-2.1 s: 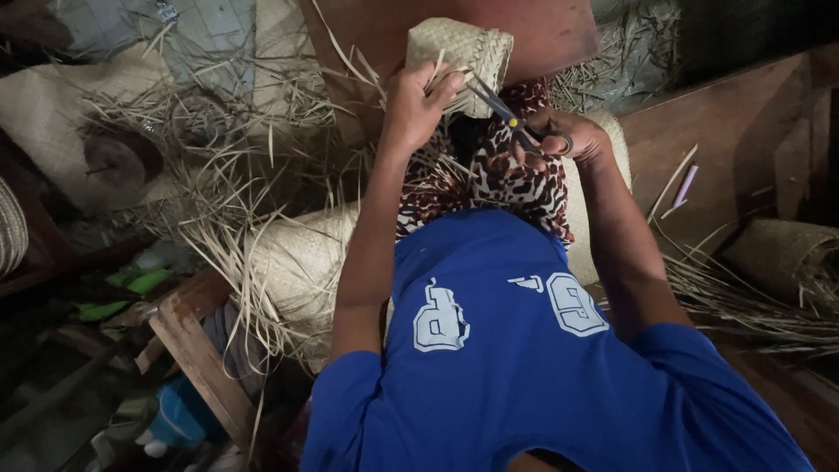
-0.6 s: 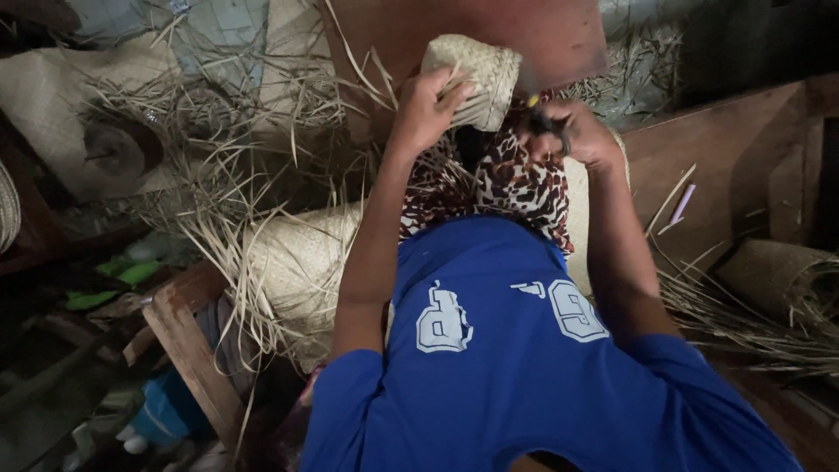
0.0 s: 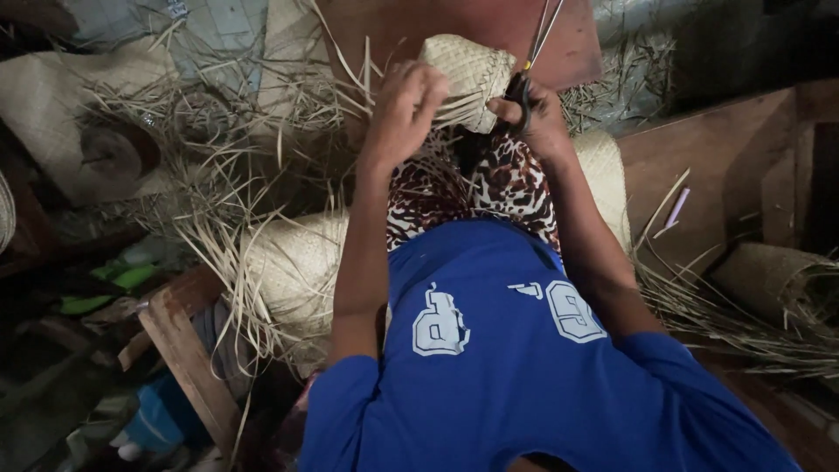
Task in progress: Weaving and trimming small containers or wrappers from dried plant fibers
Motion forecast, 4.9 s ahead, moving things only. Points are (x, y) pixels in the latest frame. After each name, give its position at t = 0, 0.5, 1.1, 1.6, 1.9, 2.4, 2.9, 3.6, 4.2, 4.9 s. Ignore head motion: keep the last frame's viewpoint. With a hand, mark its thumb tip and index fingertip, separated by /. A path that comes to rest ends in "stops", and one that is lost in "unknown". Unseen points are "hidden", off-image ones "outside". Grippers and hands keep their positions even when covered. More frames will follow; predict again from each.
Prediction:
small woven basket: (468, 79) (465, 73) (456, 72) (461, 74) (467, 75) (465, 68) (464, 64) (470, 63) (470, 61) (477, 61)
black and yellow scissors: (526, 71) (526, 69) (513, 139) (503, 135) (502, 129) (506, 120) (516, 135) (507, 121) stops
left hand: (439, 87)/(442, 85) (461, 119)/(453, 97) (446, 90)/(447, 100) (450, 98)/(453, 106) (462, 99)/(461, 105) (461, 98)/(462, 94) (459, 89)/(454, 79) (465, 100)/(462, 96) (466, 102)/(464, 91) (465, 106)/(464, 94)
right hand: (497, 103)/(516, 109) (494, 103)/(513, 106) (525, 179)/(509, 170) (520, 171)/(502, 165) (520, 161)/(506, 161) (517, 159)/(510, 151) (530, 172)/(520, 167) (527, 152)/(511, 152) (522, 158)/(513, 152) (515, 159)/(514, 150)

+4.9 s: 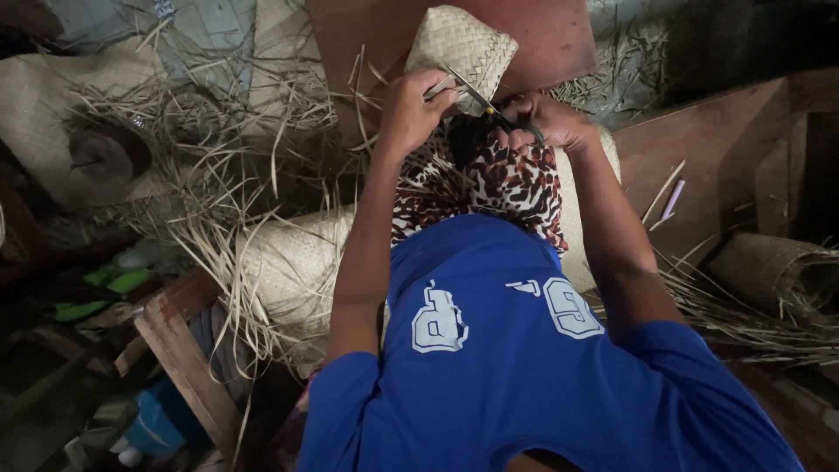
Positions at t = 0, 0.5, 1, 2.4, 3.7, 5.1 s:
black and yellow scissors: (492, 111) (539, 60) (533, 54) (511, 120) (504, 116) (511, 115)
left hand: (452, 99)/(451, 87) (452, 92)/(452, 75) (467, 94)/(459, 89) (460, 75)/(458, 86) (472, 100)/(468, 110) (468, 78)/(470, 77)
right hand: (505, 152)/(505, 143) (505, 98)/(513, 83) (497, 89)/(509, 73) (530, 153)/(511, 153) (533, 141)/(510, 145) (534, 146)/(513, 148)

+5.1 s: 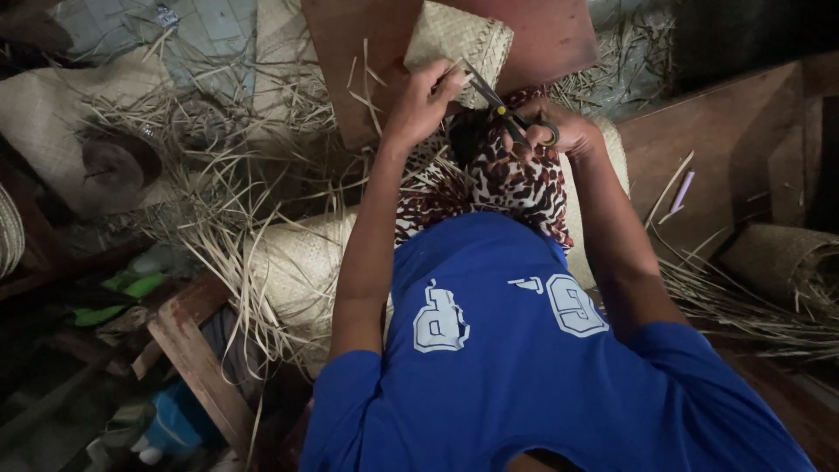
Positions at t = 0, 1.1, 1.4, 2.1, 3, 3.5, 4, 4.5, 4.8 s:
small woven basket: (460, 49) (450, 44) (434, 63) (499, 38) (482, 55) (477, 50) (455, 67) (408, 65) (404, 62)
black and yellow scissors: (503, 111) (533, 33) (513, 41) (579, 41) (566, 50) (553, 63) (579, 17) (534, 9) (529, 11)
left hand: (459, 77)/(462, 76) (439, 88)/(439, 82) (329, 141)/(316, 109) (419, 126)/(402, 77) (449, 173)/(451, 134) (328, 194)/(310, 168) (470, 108)/(384, 18) (385, 82)/(376, 58) (394, 108)/(391, 92)
right hand: (527, 142)/(508, 144) (486, 57)/(508, 50) (480, 79)/(485, 59) (541, 66)/(543, 42) (526, 94)/(522, 61) (522, 130)/(519, 90) (519, 60)/(529, 41) (528, 24)/(555, 27) (533, 23)/(551, 10)

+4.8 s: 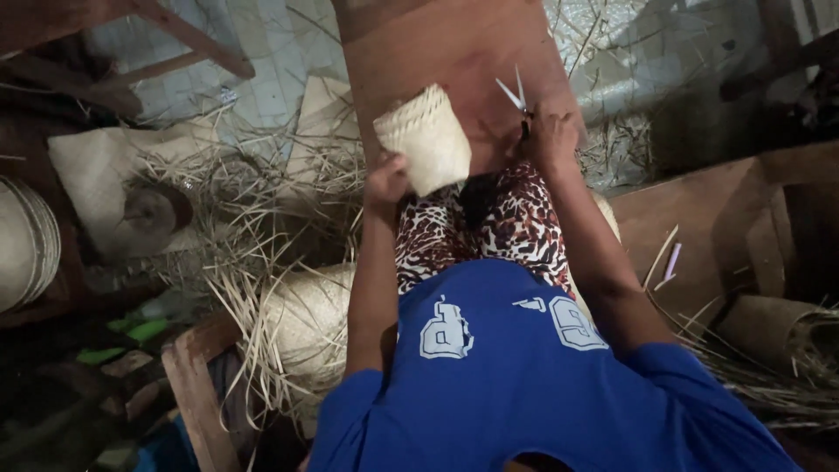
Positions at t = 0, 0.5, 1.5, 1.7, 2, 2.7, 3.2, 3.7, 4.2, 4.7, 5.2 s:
small woven basket: (423, 140) (421, 156) (478, 105) (470, 126) (484, 144) (478, 172) (466, 190) (464, 128) (458, 145) (452, 135) (473, 154)
black and yellow scissors: (524, 113) (522, 131) (512, 124) stops
left hand: (412, 174)/(411, 162) (382, 157)/(391, 148) (463, 149)/(467, 148) (454, 160)/(455, 166) (469, 145)/(473, 149) (470, 135)/(464, 148) (450, 151)/(443, 162) (414, 132)/(420, 94) (423, 132)/(427, 114) (426, 117)/(420, 88) (461, 157)/(451, 125)
right hand: (528, 122)/(542, 114) (532, 148)/(543, 134) (490, 143)/(474, 146) (487, 164)/(473, 158) (514, 127)/(502, 108) (500, 129)/(513, 155) (497, 172)/(500, 171) (479, 158)/(479, 156) (475, 180)/(471, 166) (515, 103)/(506, 77) (490, 138)/(494, 109)

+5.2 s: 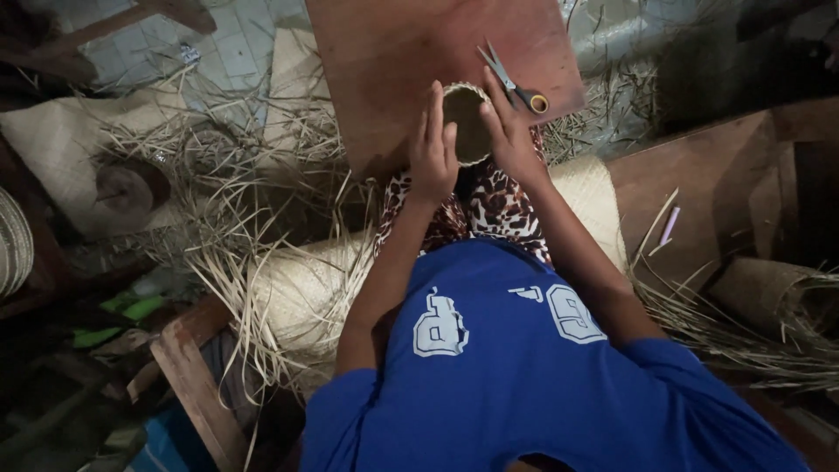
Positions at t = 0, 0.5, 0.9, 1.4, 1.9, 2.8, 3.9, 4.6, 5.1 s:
small woven basket: (464, 125) (468, 136) (461, 143) (456, 166) (454, 171) (442, 121) (440, 128) (448, 167) (451, 174)
left hand: (452, 128)/(439, 92) (461, 155)/(444, 117) (403, 110)/(419, 105) (424, 114)/(432, 135) (418, 125)/(433, 151) (414, 121)/(410, 93) (410, 127)/(408, 99) (426, 120)/(434, 102) (439, 123)/(449, 106)
right hand: (483, 107)/(487, 72) (498, 125)/(498, 115) (497, 128)/(505, 136) (478, 144)/(477, 129) (475, 139)/(472, 129) (468, 98)/(474, 117) (488, 119)/(486, 97) (464, 177)/(477, 164) (474, 185)/(483, 183)

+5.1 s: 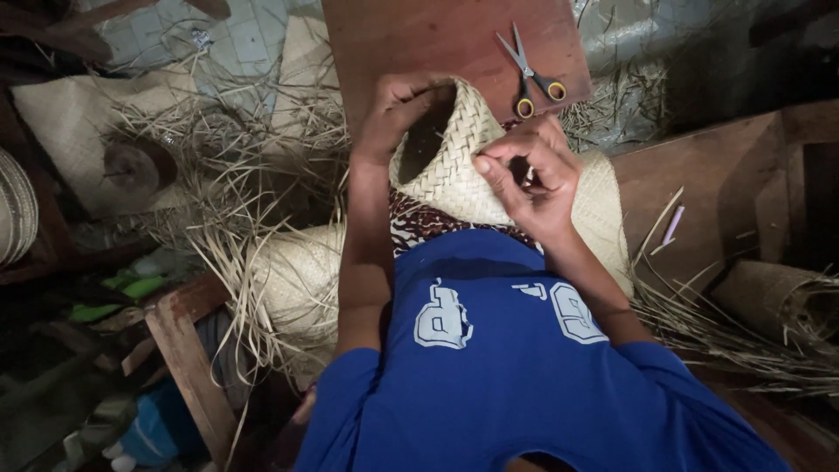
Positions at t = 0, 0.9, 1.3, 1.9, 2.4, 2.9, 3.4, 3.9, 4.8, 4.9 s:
small woven basket: (452, 149) (451, 156) (449, 104) (425, 96) (421, 73) (421, 82) (411, 80) (408, 76) (355, 87) (345, 74)
black and yellow scissors: (528, 72) (528, 72) (528, 72) (546, 70) (535, 59) (530, 67) (648, 90) (755, 189) (708, 173) (708, 173)
reddish wooden chair: (454, 37) (454, 37) (454, 37) (454, 37) (454, 37) (454, 37) (454, 37) (454, 37) (454, 37) (391, 25)
left hand: (443, 97)/(453, 81) (439, 94)/(450, 93) (405, 71)/(411, 62) (408, 78)/(395, 44) (467, 106)/(444, 69) (454, 107)/(444, 80) (439, 113)/(435, 82) (444, 111)/(434, 108) (399, 102)/(387, 119) (382, 100)/(375, 123)
right hand: (475, 160)/(485, 157) (496, 142)/(501, 145) (560, 81)/(559, 91) (527, 111)/(545, 85) (534, 90)/(543, 72) (526, 97)/(539, 77) (638, 103)/(640, 97) (734, 204)/(752, 202) (554, 115)/(577, 80) (491, 102)/(509, 55)

